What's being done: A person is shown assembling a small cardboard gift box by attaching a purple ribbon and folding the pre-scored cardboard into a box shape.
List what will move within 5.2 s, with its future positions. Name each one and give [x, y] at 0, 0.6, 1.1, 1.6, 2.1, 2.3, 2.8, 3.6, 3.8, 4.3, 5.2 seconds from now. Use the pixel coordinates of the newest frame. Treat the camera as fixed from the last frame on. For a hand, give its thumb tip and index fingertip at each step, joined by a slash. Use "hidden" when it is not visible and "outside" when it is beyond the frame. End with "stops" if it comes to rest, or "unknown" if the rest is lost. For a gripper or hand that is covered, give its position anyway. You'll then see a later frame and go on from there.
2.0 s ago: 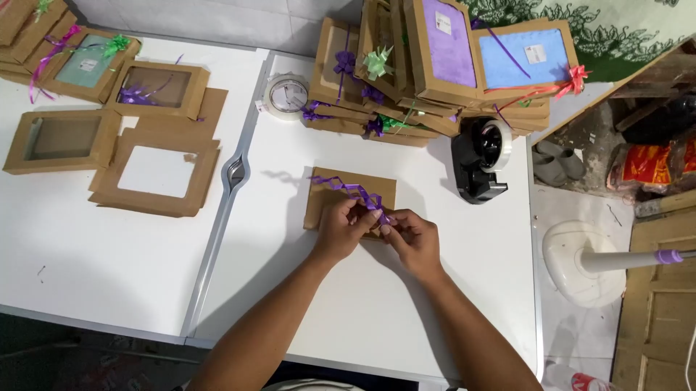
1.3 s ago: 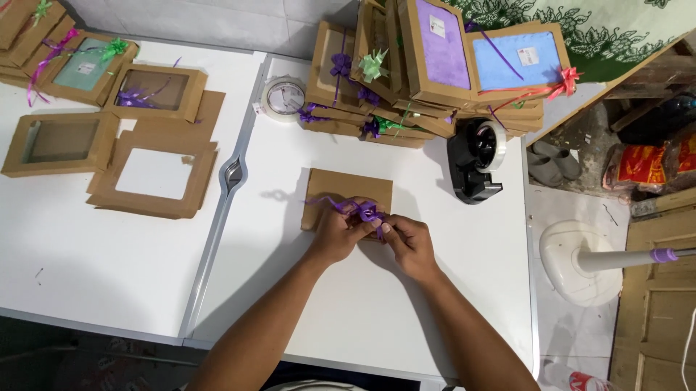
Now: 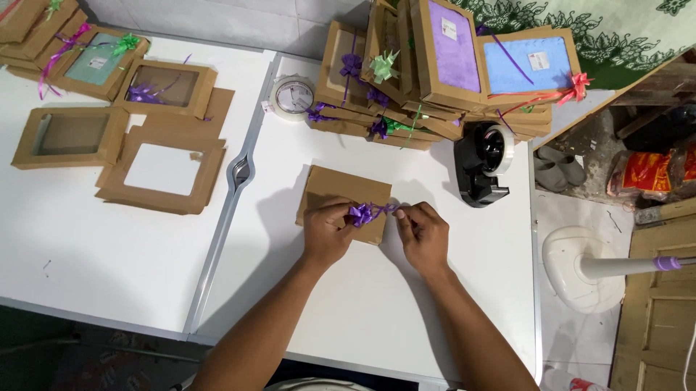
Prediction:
purple ribbon bow: [361, 215] [358, 217] [357, 213] [382, 233] [378, 229] [378, 231] [388, 225] [384, 217] [385, 216] [412, 197] [417, 195]
left hand: [359, 214]/[362, 215] [363, 210]/[362, 217] [358, 212]/[359, 211] [374, 226]/[383, 227] [370, 224]/[378, 223] [373, 222]/[382, 223] [388, 233]/[390, 224] [385, 224]/[379, 224] [388, 222]/[383, 220] [337, 253]/[346, 195] [342, 198]/[330, 186]
right hand: [402, 210]/[395, 215] [404, 210]/[398, 216] [411, 204]/[407, 208] [382, 237]/[383, 219] [383, 230]/[386, 219] [383, 228]/[382, 216] [394, 220]/[390, 223] [387, 226]/[389, 232] [390, 224]/[391, 231] [414, 206]/[407, 213] [419, 202]/[410, 205]

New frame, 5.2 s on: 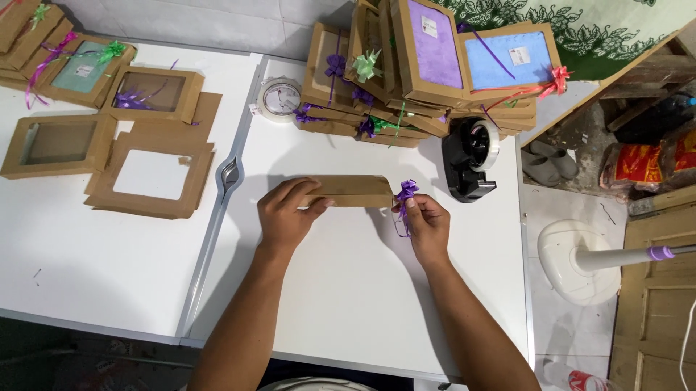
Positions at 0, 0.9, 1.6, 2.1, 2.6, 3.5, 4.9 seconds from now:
purple ribbon bow: [407, 191] [428, 182] [415, 181] [400, 187] [401, 189] stops
cardboard gift box with lilac contents: [343, 192] [370, 194] [376, 240] stops
left hand: [331, 196]/[319, 185] [327, 191]/[331, 185] [341, 207]/[340, 197] [337, 198]/[336, 197] [338, 198]/[335, 197] [338, 196]/[335, 195] [338, 200]/[341, 196]
right hand: [409, 198]/[401, 202] [428, 190]/[420, 193] [415, 192]/[407, 199] [402, 197]/[397, 204] [404, 198]/[397, 205] [408, 205]/[403, 212] [411, 199]/[400, 211]

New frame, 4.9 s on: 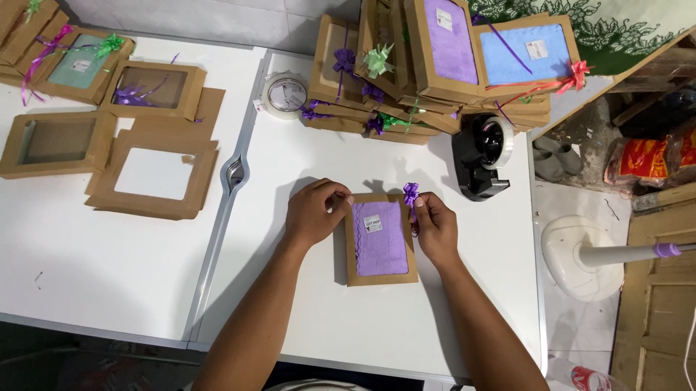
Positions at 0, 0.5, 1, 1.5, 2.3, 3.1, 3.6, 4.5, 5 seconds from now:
purple ribbon bow: [410, 192] [408, 192] [405, 193] [396, 198] [393, 203] [393, 204] [396, 200] [397, 209] [399, 210]
left hand: [347, 200]/[349, 195] [348, 204]/[349, 198] [348, 204]/[349, 198] [348, 205]/[350, 198] [349, 205]/[350, 200] [350, 204]/[350, 200] [348, 198]/[348, 193] [399, 251]/[419, 226] [398, 250]/[416, 226]
right hand: [421, 198]/[409, 211] [417, 199]/[409, 212] [415, 200]/[409, 215] [410, 200]/[405, 214] [406, 210]/[409, 222] [403, 215]/[406, 222] [404, 211]/[408, 223] [413, 222]/[412, 231] [409, 223]/[411, 233]

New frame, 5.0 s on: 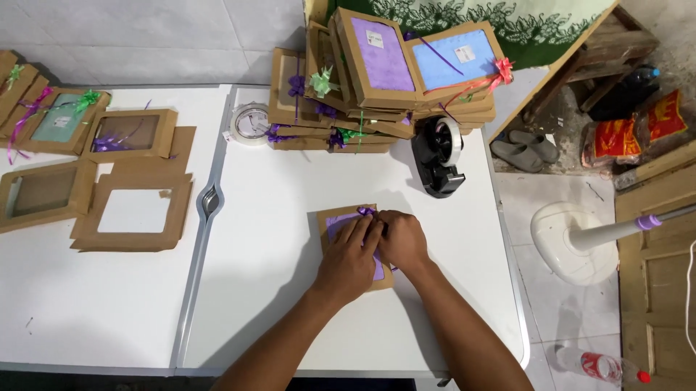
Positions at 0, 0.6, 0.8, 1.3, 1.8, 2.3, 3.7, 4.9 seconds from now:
right hand: [380, 225]/[383, 234] [375, 219]/[369, 209] [372, 218]/[369, 208] [473, 180]/[475, 171] [464, 169]/[457, 167] [460, 178]/[456, 187] [378, 202]/[375, 202] [374, 204]/[365, 182]

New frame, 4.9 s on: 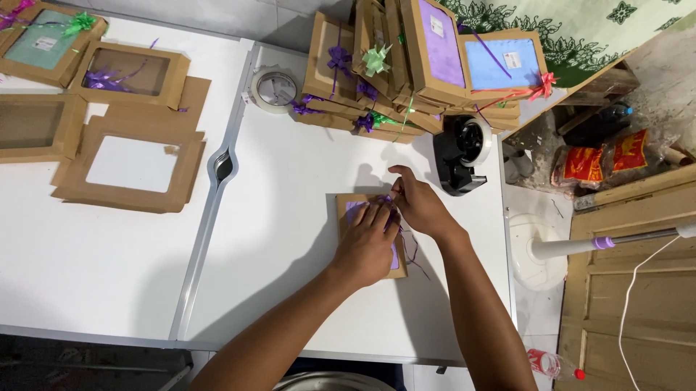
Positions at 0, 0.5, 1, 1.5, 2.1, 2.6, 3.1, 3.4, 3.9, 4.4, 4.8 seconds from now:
left hand: [388, 243]/[397, 219] [388, 243]/[397, 219] [386, 245]/[397, 217] [387, 243]/[397, 218] [384, 242]/[396, 221] [386, 242]/[399, 220] [380, 223]/[383, 194] [379, 223]/[377, 195] [380, 222]/[376, 194] [378, 223]/[382, 197] [378, 222]/[383, 197]
right hand: [396, 195]/[391, 172] [395, 196]/[390, 176] [395, 197]/[393, 184] [393, 198]/[397, 190] [400, 196]/[393, 189] [395, 197]/[391, 187] [393, 198]/[390, 186] [395, 199]/[387, 192] stops

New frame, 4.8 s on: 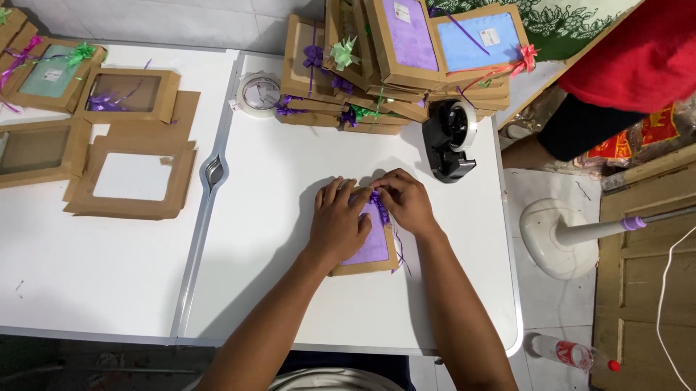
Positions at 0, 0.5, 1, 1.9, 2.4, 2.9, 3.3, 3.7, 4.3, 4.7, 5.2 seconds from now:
flat unfolded cardboard box with window: [137, 159] [137, 159] [137, 159] [137, 159] [137, 159] [137, 159] [137, 159] [137, 159] [130, 155] [106, 125] [239, 249]
left hand: [365, 215]/[370, 190] [366, 215]/[366, 187] [365, 216]/[373, 190] [327, 187]/[329, 179] [328, 187]/[332, 181] [329, 187]/[331, 177] [332, 186]/[323, 165] [308, 196]/[305, 163] [155, 191]/[154, 190] [21, 163]/[36, 163] [276, 292]/[282, 298]
right hand: [380, 191]/[373, 184] [382, 183]/[372, 182] [383, 192]/[379, 179] [395, 183]/[388, 179] [392, 183]/[386, 179] [393, 176]/[406, 149] [393, 178]/[403, 164] [399, 171]/[410, 150] [394, 177]/[403, 172] [401, 183]/[419, 150] [409, 187]/[411, 168]

